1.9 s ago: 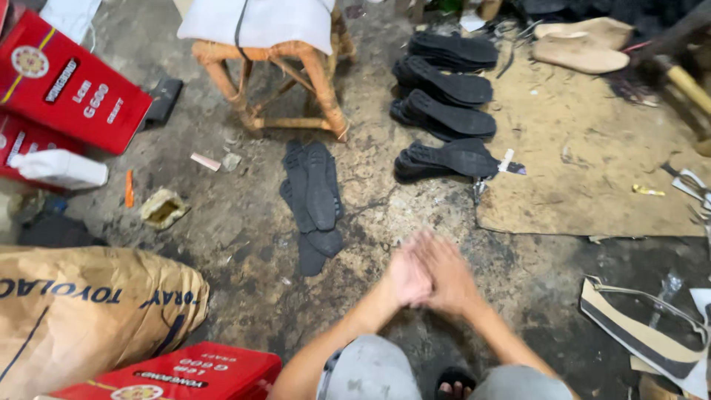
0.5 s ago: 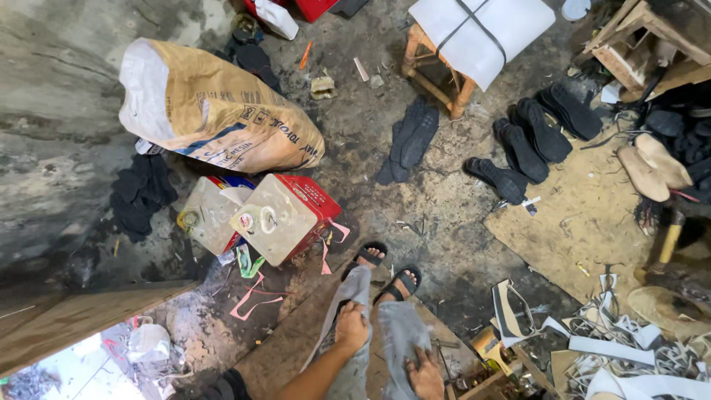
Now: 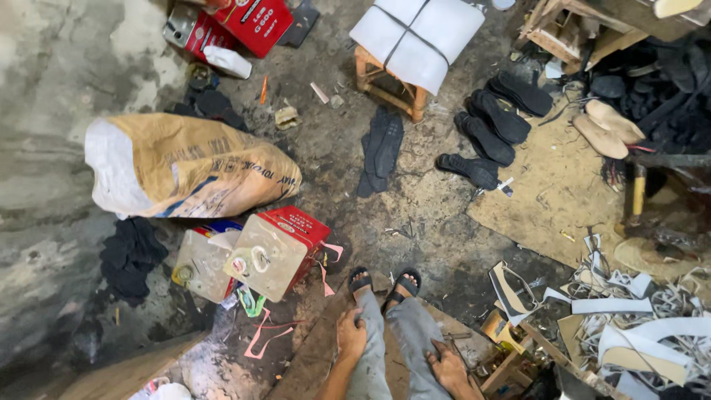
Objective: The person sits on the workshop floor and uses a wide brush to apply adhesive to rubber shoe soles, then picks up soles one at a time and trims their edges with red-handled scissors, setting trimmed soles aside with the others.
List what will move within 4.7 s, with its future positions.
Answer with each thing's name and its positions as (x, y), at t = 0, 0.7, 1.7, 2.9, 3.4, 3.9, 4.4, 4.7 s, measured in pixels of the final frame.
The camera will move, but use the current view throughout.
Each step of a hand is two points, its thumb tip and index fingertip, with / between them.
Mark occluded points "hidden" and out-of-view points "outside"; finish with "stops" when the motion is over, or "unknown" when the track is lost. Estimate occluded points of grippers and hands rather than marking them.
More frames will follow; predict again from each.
rattan stool with white foam cushion: (413, 50) (413, 50) (426, 65) (449, 281) (475, 304) (585, 228) (623, 194) (623, 194)
left hand: (364, 310)/(362, 296) (316, 199)/(312, 182) (286, 154)/(293, 148) (322, 184)/(331, 177) (330, 185)/(340, 178) (332, 186)/(343, 175) (389, 184)/(399, 178) (432, 203)/(429, 212)
right hand: (419, 343)/(426, 326) (413, 160)/(417, 170) (409, 42)/(410, 38) (443, 281)/(447, 282) (497, 293)/(503, 297) (612, 201)/(628, 201) (522, 169)/(531, 161) (422, 206)/(427, 200)

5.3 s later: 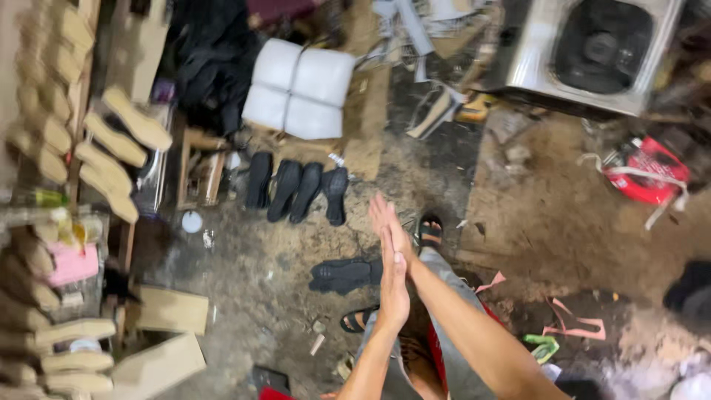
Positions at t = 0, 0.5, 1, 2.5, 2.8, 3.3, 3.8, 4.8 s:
left hand: (395, 247)/(383, 218) (590, 162)/(570, 113) outside outside outside outside outside outside
right hand: (389, 198)/(371, 186) (601, 187)/(566, 136) outside outside outside outside outside outside

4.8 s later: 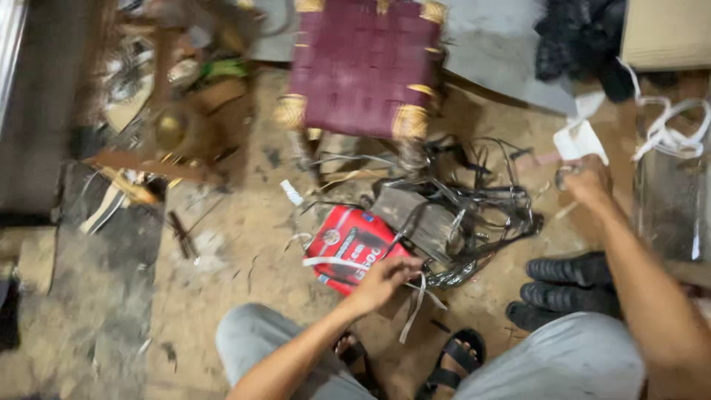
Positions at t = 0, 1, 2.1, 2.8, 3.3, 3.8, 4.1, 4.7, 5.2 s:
small white plastic tray: (580, 144) outside outside outside outside outside outside outside outside
short wide glue brush: (567, 176) outside outside outside outside outside outside outside outside
left hand: (421, 266)/(430, 254) outside outside outside outside outside outside outside outside
right hand: (551, 163)/(566, 156) outside outside outside outside outside outside outside outside

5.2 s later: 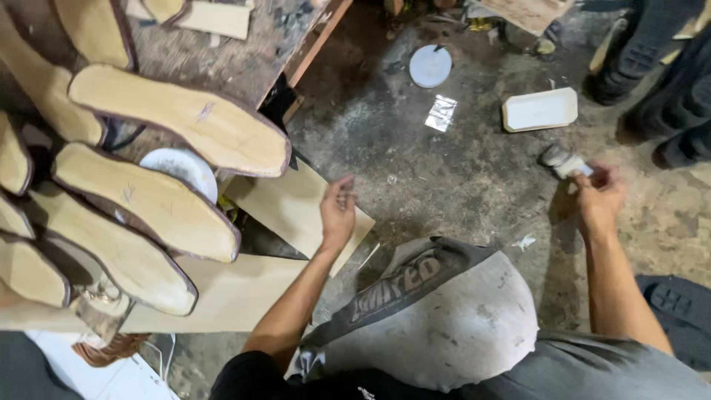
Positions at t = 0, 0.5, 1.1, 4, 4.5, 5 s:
left hand: (351, 193)/(352, 174) (272, 138)/(259, 138) (292, 162)/(266, 145) (650, 215)/(667, 202) (629, 259)/(636, 254) (701, 334)/outside
right hand: (580, 166)/(593, 156) (574, 225)/(580, 219) (550, 229)/(555, 216) unknown

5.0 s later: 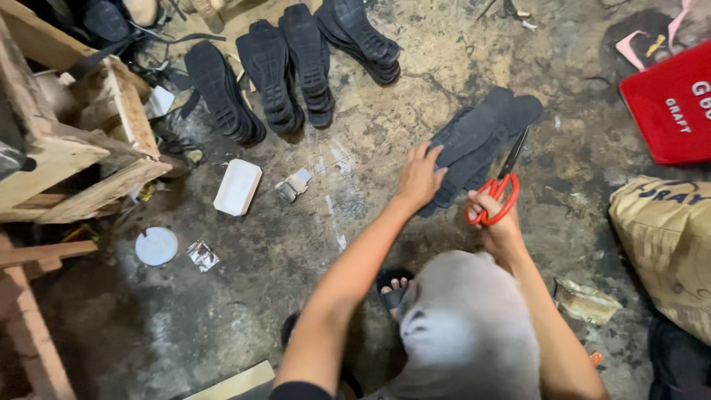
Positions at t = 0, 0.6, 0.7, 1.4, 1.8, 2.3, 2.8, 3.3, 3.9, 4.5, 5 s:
red-handled scissors: (501, 180) (465, 122) (439, 102) (424, 120) (388, 176) (377, 195) (368, 193) (368, 195) (370, 191) (370, 190) (374, 195)
black rubber shoe sole: (467, 139) (409, 161) (393, 162) (317, 139) (328, 167) (274, 131) (266, 137) (264, 137) (271, 129) (273, 127) (284, 151)
left hand: (443, 171)/(440, 146) (383, 194)/(390, 166) (364, 202)/(368, 173) (283, 162)/(278, 148) (320, 190)/(306, 141) (283, 156)/(245, 130) (282, 164)/(237, 139) (284, 165)/(237, 138) (298, 170)/(249, 136) (304, 174)/(259, 138) (290, 171)/(258, 145)
right hand: (472, 191)/(482, 197) (439, 138)/(438, 145) (407, 127)/(418, 122) (387, 155)/(398, 144) (375, 206)/(387, 198) (372, 221)/(380, 191) (361, 225)/(375, 192) (362, 226)/(383, 199) (360, 225)/(385, 197) (363, 221)/(384, 194) (369, 217)/(386, 202)

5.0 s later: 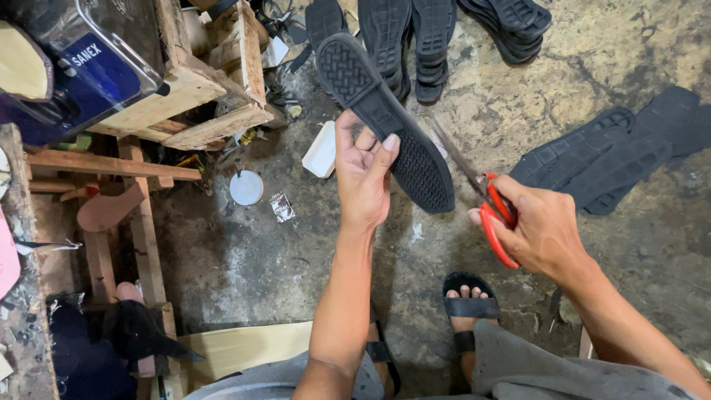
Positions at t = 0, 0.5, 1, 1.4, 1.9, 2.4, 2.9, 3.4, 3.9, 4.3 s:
red-handled scissors: (483, 191) (489, 187) (474, 174) (474, 174) (474, 187) (483, 194) (481, 194) (521, 162) (506, 170) (479, 184)
black rubber shoe sole: (386, 122) (402, 149) (430, 172) (418, 168) (395, 153) (390, 158) (390, 165) (371, 56) (396, 105) (347, 103)
left hand: (395, 143)/(368, 109) (388, 136)/(377, 117) (419, 157)/(414, 131) (414, 158)/(410, 129) (396, 160)/(401, 128) (387, 170)/(401, 139) (385, 174)/(400, 148) (316, 120)/(296, 106) (392, 143)/(409, 125) (395, 148)/(356, 108)
right hand: (471, 215)/(495, 201) (477, 209)/(504, 204) (463, 211)/(491, 180) (462, 209)/(496, 181) (471, 221)/(497, 190) (483, 227)/(513, 201) (485, 229)/(527, 211) (509, 187)/(525, 185) (495, 187)/(489, 186) (469, 218)/(496, 181)

